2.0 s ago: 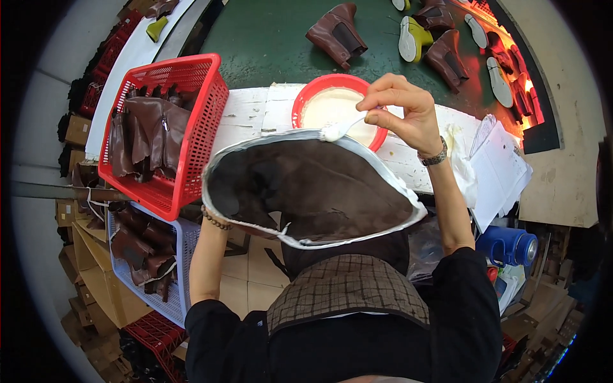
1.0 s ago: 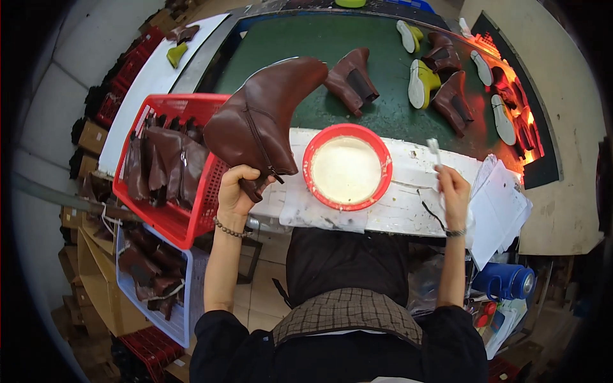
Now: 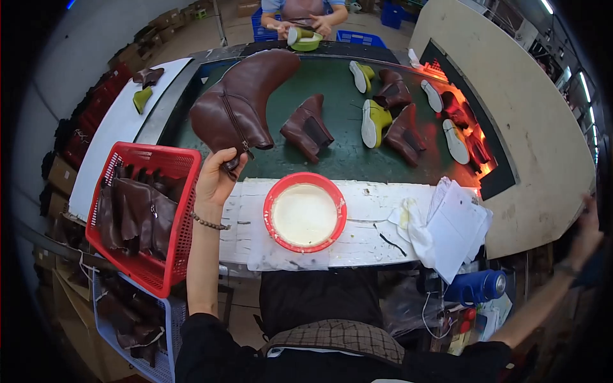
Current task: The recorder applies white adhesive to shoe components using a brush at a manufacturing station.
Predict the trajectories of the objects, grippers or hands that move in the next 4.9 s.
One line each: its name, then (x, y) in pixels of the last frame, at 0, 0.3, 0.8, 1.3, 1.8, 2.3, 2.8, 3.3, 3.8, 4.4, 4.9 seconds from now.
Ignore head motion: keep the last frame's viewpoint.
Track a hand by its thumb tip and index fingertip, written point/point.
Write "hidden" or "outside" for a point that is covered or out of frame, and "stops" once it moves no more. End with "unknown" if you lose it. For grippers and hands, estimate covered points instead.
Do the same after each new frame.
white and purple toothbrush: (486, 195) (385, 171) (372, 168) (369, 167) (366, 162) (368, 161) (334, 205) (312, 225) (308, 224) (328, 206) (311, 221)
brown leather boot upper: (238, 103) (251, 89) (296, 68) (312, 92) stops
brown leather boot upper: (144, 215) (144, 215) (144, 215) (144, 215) (144, 215) (145, 225) (232, 308) (267, 290) (246, 246) (231, 228) (239, 218)
left hand: (228, 150)/(228, 142) (243, 122)/(245, 121) (290, 83)/(287, 77) (312, 84)/(319, 47) (138, 182)/(115, 178) (139, 202)/(101, 192) (217, 298)/(239, 258) (278, 266)/(279, 255) (237, 210)/(236, 205) (239, 271)/(214, 221) (231, 261)/(223, 227)
right hand: (596, 198)/(598, 185) (384, 177)/(380, 178) (369, 179)/(370, 178) (367, 178)/(366, 178) (365, 171)/(364, 175) (366, 171)/(365, 174) (344, 208)/(346, 203) (329, 221)/(327, 213) (320, 228)/(321, 219) (343, 210)/(345, 205) (322, 225)/(321, 216)

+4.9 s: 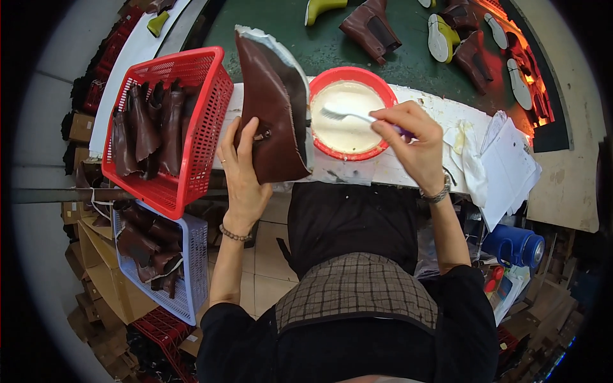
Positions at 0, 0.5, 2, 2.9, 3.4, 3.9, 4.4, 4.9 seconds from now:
white and purple toothbrush: (364, 118) (387, 78) (361, 106) (355, 109) (362, 113) (418, 82) (418, 80) (416, 69)
brown leather boot upper: (273, 110) (310, 116) (277, 149) (326, 174) (309, 175) (247, 74) (269, 22) (272, 31)
left hand: (260, 164)/(251, 120) (295, 176)/(269, 135) (243, 198)/(257, 157) (278, 209)/(310, 166) (252, 216)/(279, 186) (234, 118)/(262, 102) (259, 33)/(273, 33) (231, 98)/(231, 79)
right hand: (378, 125)/(378, 113) (397, 89)/(398, 79) (383, 109)/(382, 98) (380, 104)/(375, 93) (378, 114)/(373, 102) (417, 87)/(414, 85) (419, 92)/(415, 89) (419, 82)/(415, 84)

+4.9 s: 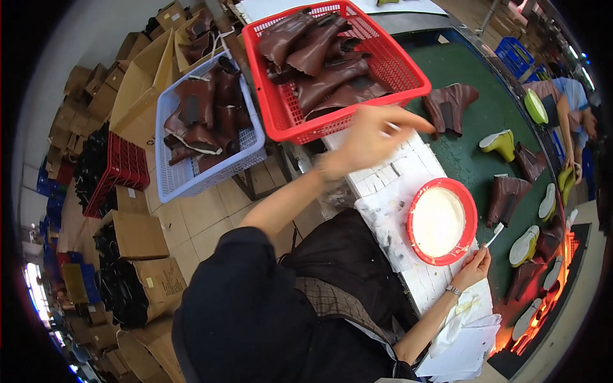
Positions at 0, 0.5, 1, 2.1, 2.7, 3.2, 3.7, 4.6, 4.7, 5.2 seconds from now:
white and purple toothbrush: (492, 238) (482, 235) (490, 243) (456, 236) (456, 230) (458, 210) (495, 186) (531, 364) (519, 380) hidden
brown leather boot upper: hidden (210, 119) (231, 92) (382, 208) (414, 192) (402, 188) (433, 160) (532, 327) (516, 353) outside
left hand: (411, 131)/(425, 122) (211, 94)/(195, 99) (211, 125)/(217, 93) (394, 201)/(395, 192) (413, 196)/(426, 171) (415, 177)/(422, 160) (441, 149)/(447, 114) (542, 307)/(541, 303) (528, 332)/(527, 326) (499, 358)/(494, 355)
right hand: (485, 248)/(481, 245) (476, 247)/(472, 247) (481, 253)/(475, 253) (465, 247)/(472, 239) (431, 233)/(437, 219) (424, 207)/(418, 209) (447, 177)/(438, 183) (528, 345)/(527, 339) (516, 361)/(516, 357) outside

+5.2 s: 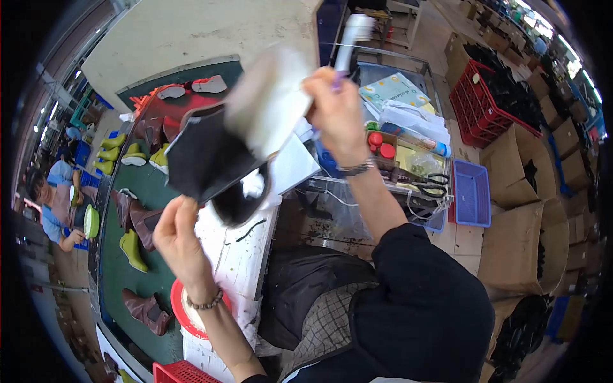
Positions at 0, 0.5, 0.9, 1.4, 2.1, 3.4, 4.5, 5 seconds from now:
white and purple toothbrush: (347, 53) (442, 2) (446, 73) (438, 86) (457, 91) (205, 208) (169, 367) (184, 350)
brown leather boot upper: (239, 139) (403, 50) (405, 59) (407, 88) (409, 89) hidden hidden hidden
brown leather boot upper: hidden hidden hidden hidden hidden outside outside (250, 374)
left hand: (186, 199)/(194, 200) (249, 209)/(254, 200) (237, 235)/(240, 231) (248, 244)/(249, 241) (235, 270)/(237, 265) outside outside outside/(223, 365)
right hand: (305, 81)/(308, 94) (428, 12)/(433, 19) (424, 71)/(425, 72) (420, 91)/(419, 96) (441, 85)/(439, 86) (215, 220)/(216, 219) (193, 375)/(193, 371) (211, 370)/(218, 366)

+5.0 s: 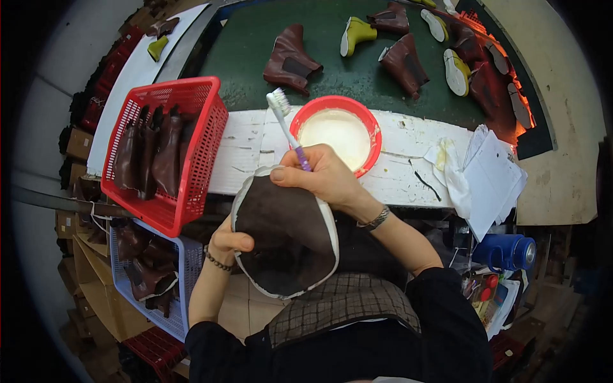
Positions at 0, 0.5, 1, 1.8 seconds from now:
white and purple toothbrush: (289, 132) (368, 140) (337, 145) (366, 136)
brown leather boot upper: (284, 233) (274, 207) (285, 217) (250, 139)
left hand: (249, 245)/(271, 183) (276, 184)/(277, 175) (298, 187)/(300, 178) (239, 100)/(224, 91)
right hand: (272, 177)/(279, 186) (376, 142)/(378, 136) (353, 144)/(348, 134) (375, 133)/(375, 130)

